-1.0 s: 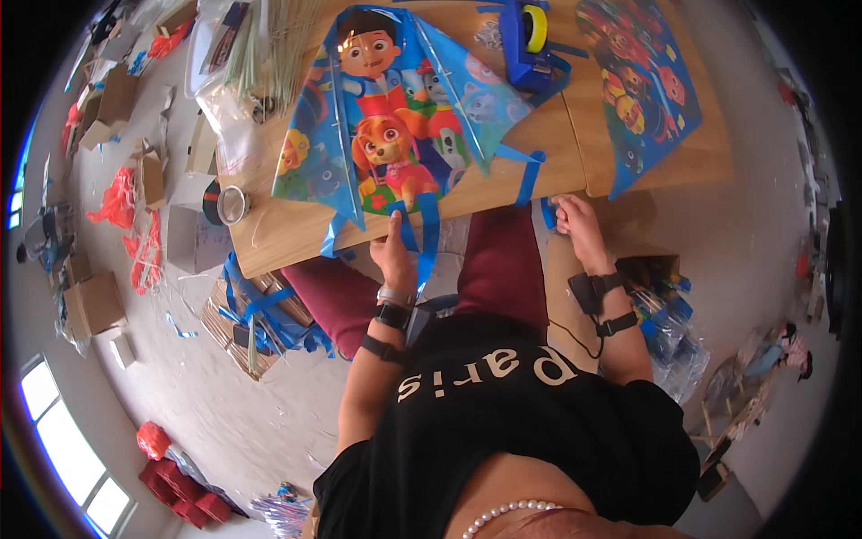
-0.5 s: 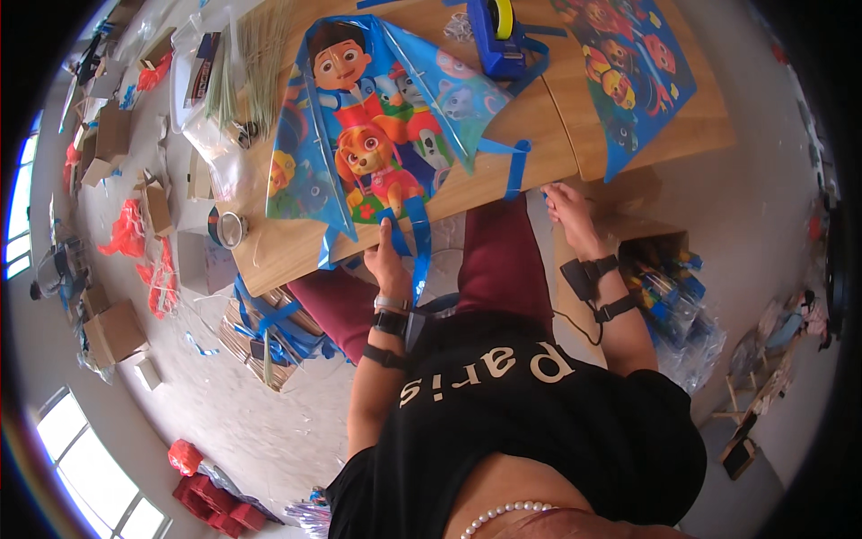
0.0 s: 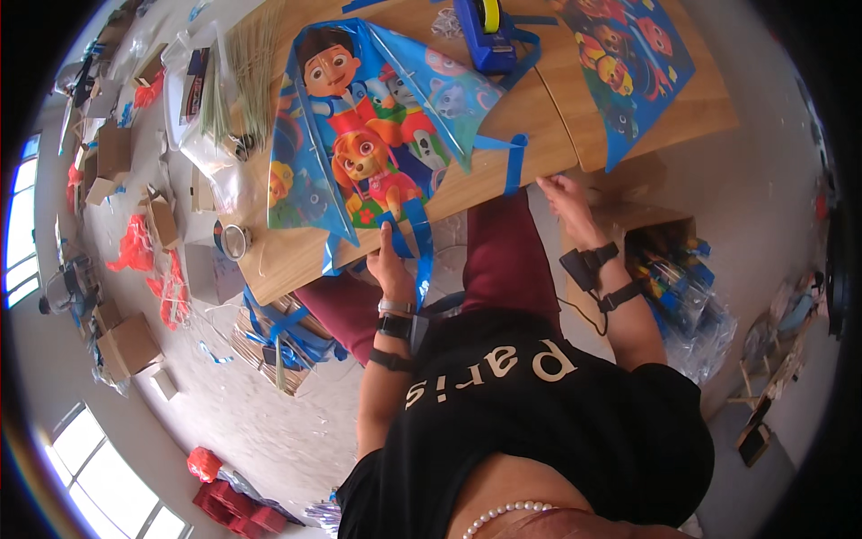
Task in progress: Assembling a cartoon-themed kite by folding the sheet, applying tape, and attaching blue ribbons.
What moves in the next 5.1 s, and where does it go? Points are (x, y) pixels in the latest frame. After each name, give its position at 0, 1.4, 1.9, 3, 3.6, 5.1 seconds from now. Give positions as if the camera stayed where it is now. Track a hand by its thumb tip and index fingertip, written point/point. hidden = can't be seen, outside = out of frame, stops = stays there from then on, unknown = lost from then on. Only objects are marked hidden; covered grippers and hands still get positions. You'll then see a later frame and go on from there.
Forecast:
left hand: (384, 226)/(386, 225) (384, 226)/(386, 228) (381, 225)/(382, 243) (382, 225)/(383, 241) (381, 226)/(384, 240) (377, 226)/(383, 247)
right hand: (539, 179)/(541, 186) (565, 181)/(539, 194) (549, 199)/(547, 186) (535, 196)/(536, 195) (539, 189)/(537, 189) (603, 260)/(612, 255)

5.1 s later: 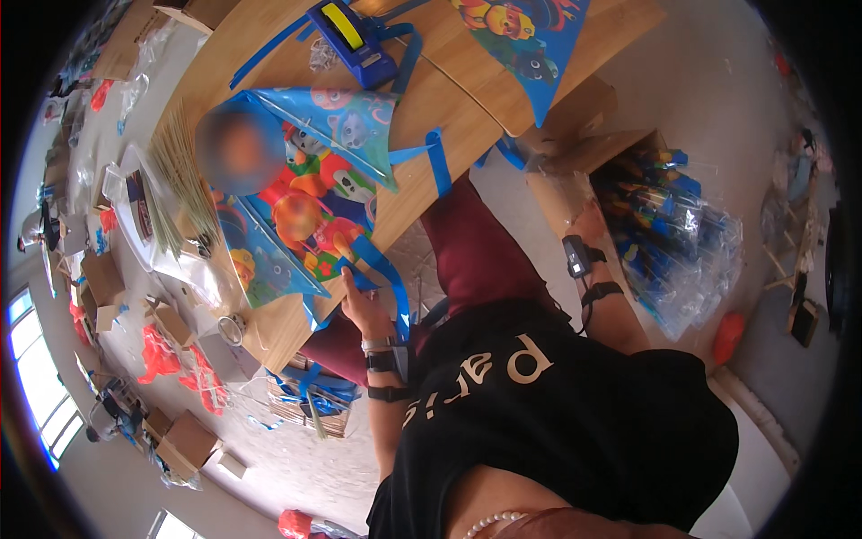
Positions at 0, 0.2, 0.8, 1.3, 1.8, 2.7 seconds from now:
piece of clear tape: hidden hidden hidden (381, 53) (383, 53) (350, 139)
left hand: (341, 270)/(355, 287) (344, 269)/(356, 276) (346, 267)/(359, 281) (351, 267)/(358, 267) (352, 264)/(361, 271) (353, 261)/(352, 258)
right hand: (582, 206)/(590, 198) (580, 218)/(585, 214) (437, 77)/(436, 75) (377, 45)/(382, 50) (384, 42)/(388, 46) (354, 139)/(355, 143)

